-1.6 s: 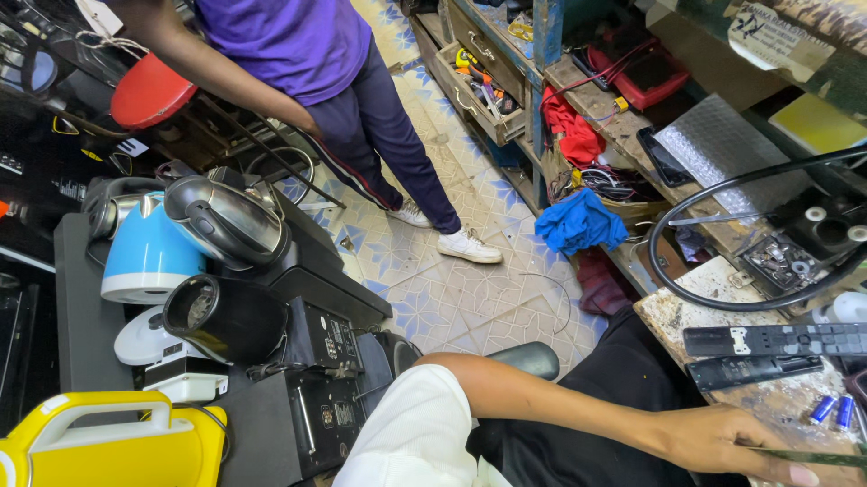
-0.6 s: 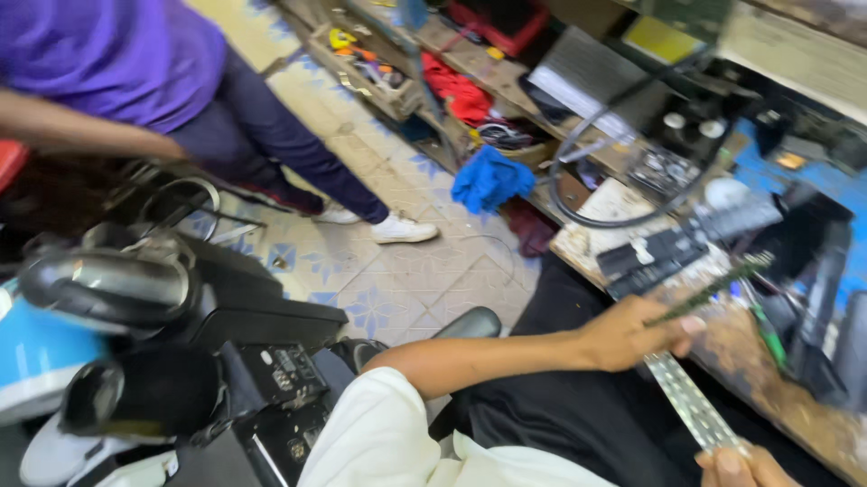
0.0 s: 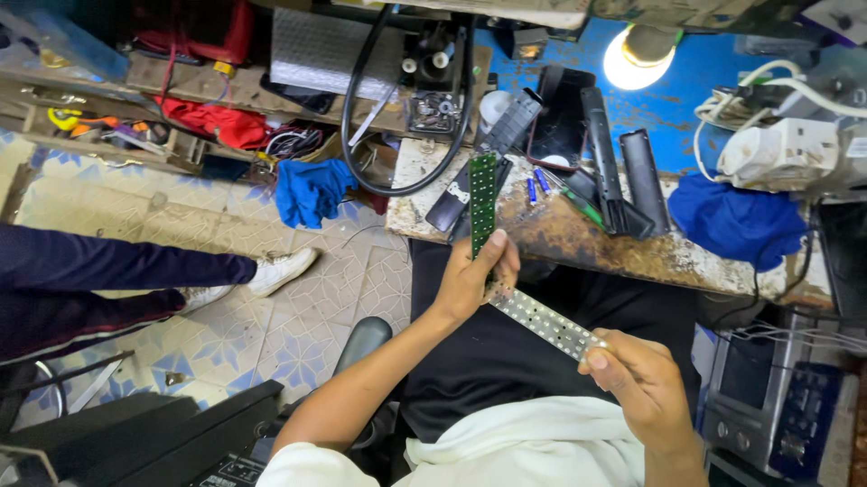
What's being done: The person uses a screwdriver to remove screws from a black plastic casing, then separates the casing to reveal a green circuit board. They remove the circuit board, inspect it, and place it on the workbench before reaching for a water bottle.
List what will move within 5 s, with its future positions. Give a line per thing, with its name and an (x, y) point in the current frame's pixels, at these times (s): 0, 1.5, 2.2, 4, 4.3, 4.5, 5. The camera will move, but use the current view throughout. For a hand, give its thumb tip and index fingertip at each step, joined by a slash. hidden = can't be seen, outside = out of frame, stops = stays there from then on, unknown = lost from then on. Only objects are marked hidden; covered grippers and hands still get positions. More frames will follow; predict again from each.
green circuit board: (482, 211) (472, 214) (424, 216) (486, 206) (563, 232) (569, 280) (563, 245)
white rubber keypad membrane: (543, 321) (547, 325) (533, 320) hidden (609, 139) (604, 133) (604, 133)
left hand: (504, 242)/(520, 280) (497, 240)/(517, 276) (448, 221)/(478, 248) (507, 231)/(527, 258) (545, 260)/(569, 289) (553, 301)/(554, 334) (509, 256)/(519, 234)

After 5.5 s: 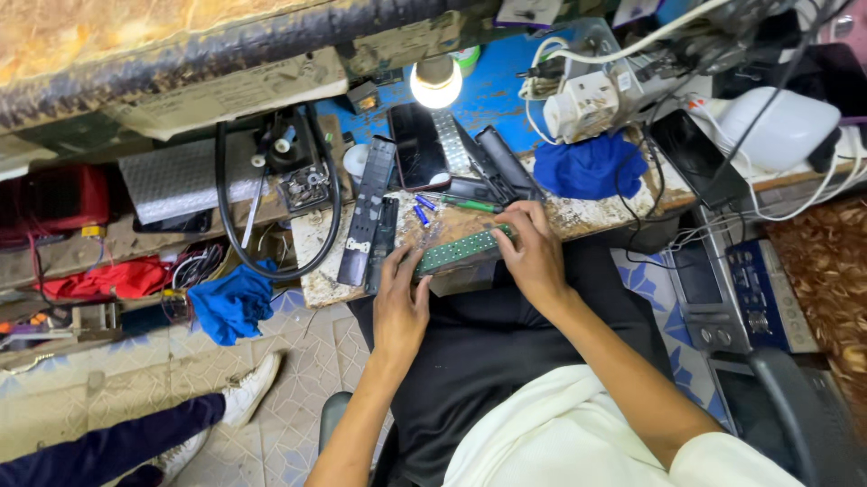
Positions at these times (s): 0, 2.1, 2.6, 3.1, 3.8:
green circuit board: (462, 249) (441, 255) stops
left hand: (430, 285)/(424, 260) outside outside outside (17, 440)/outside

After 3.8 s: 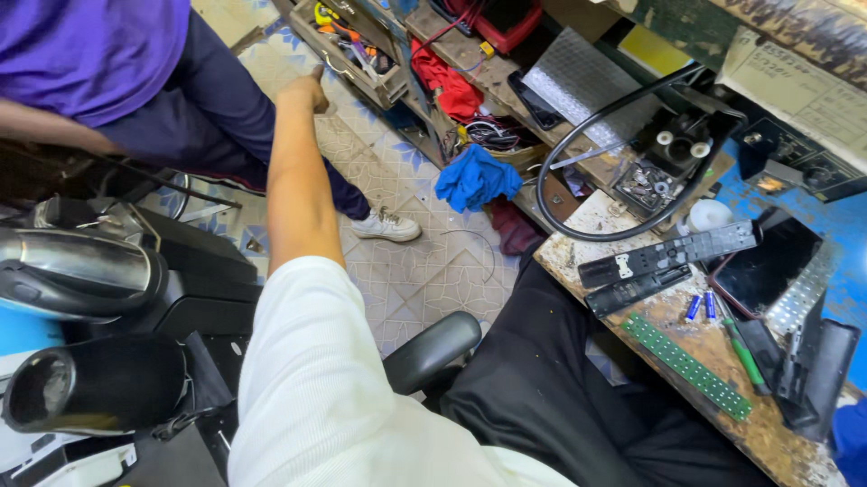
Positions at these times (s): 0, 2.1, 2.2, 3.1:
clear plastic water bottle: hidden (694, 481) outside outside
left hand: (325, 117)/(327, 68) (617, 462)/(653, 411) (615, 390)/(630, 365) (373, 136)/(386, 139)

